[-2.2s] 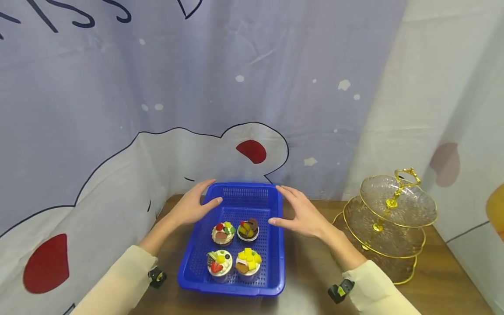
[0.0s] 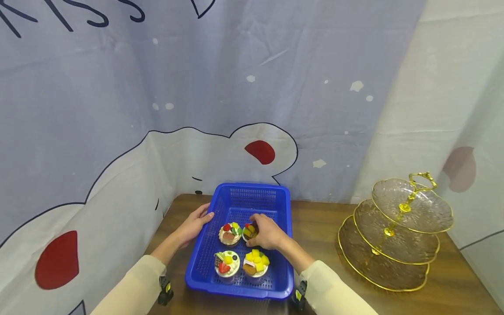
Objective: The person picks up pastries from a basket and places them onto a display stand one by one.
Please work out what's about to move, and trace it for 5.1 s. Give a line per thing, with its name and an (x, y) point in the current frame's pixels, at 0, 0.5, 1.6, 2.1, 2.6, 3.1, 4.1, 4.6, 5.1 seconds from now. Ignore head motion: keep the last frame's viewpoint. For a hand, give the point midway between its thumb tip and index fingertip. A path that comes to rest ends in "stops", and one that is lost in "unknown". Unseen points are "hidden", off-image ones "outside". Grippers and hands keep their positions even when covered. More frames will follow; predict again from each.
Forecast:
chocolate cupcake with yellow fruit and swirl: (250, 232) (249, 234) (270, 221) (294, 216) (331, 205) (369, 200) (407, 197) (400, 199) (402, 201)
right hand: (246, 232) (247, 235) (267, 222) (288, 216) (322, 205) (361, 200) (401, 196) (397, 199) (406, 201)

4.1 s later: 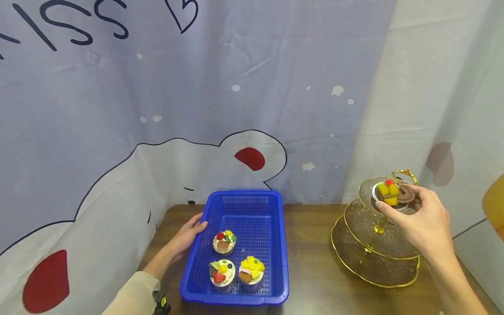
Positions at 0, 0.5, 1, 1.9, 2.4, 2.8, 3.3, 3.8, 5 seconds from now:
right hand: (386, 194) (382, 197) (390, 199) (319, 194) (270, 209) (250, 218) (236, 225) (228, 229) (224, 233)

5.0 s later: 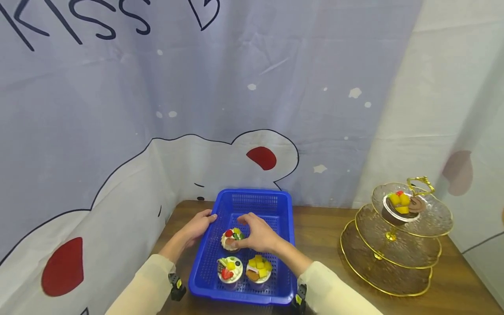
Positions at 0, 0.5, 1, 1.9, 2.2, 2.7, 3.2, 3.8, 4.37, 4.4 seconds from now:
cream cupcake with mixed fruit and biscuit: (232, 239) (232, 239) (232, 239) (233, 237) (232, 228) (247, 220) (266, 219) (313, 214) (378, 210) (383, 209)
right hand: (232, 230) (230, 220) (228, 232) (232, 236) (230, 228) (245, 219) (264, 219) (310, 215) (374, 211) (379, 211)

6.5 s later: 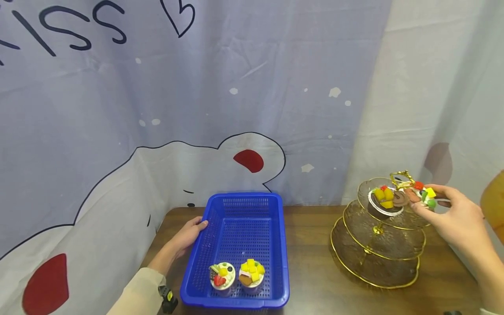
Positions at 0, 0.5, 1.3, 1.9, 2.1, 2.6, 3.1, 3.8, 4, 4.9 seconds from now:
right hand: (414, 194) (417, 192) (353, 190) (281, 221) (268, 232) (249, 251) (239, 261) (241, 271) (243, 274) (249, 277)

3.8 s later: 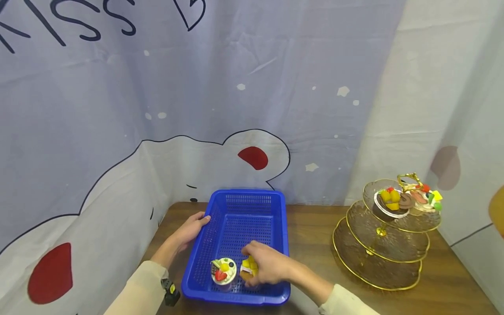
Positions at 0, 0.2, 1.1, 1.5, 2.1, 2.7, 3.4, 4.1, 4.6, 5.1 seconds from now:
cupcake topped with yellow mango cubes: (250, 270) (250, 270) (249, 271) (249, 268) (266, 235) (309, 212) (348, 223) (367, 234) (378, 228) (375, 229)
right hand: (242, 267) (243, 270) (250, 273) (248, 269) (262, 234) (305, 211) (343, 222) (363, 230) (374, 227) (370, 230)

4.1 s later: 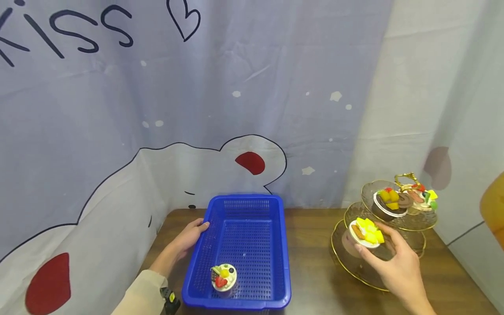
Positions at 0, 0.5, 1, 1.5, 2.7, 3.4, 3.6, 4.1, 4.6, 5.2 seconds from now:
cupcake topped with yellow mango cubes: (365, 234) (375, 228) (372, 229) (369, 232) stops
right hand: (361, 231) (371, 227) (367, 231) (368, 234) (279, 247) (231, 253) (225, 259) (218, 276) (219, 277) (222, 280)

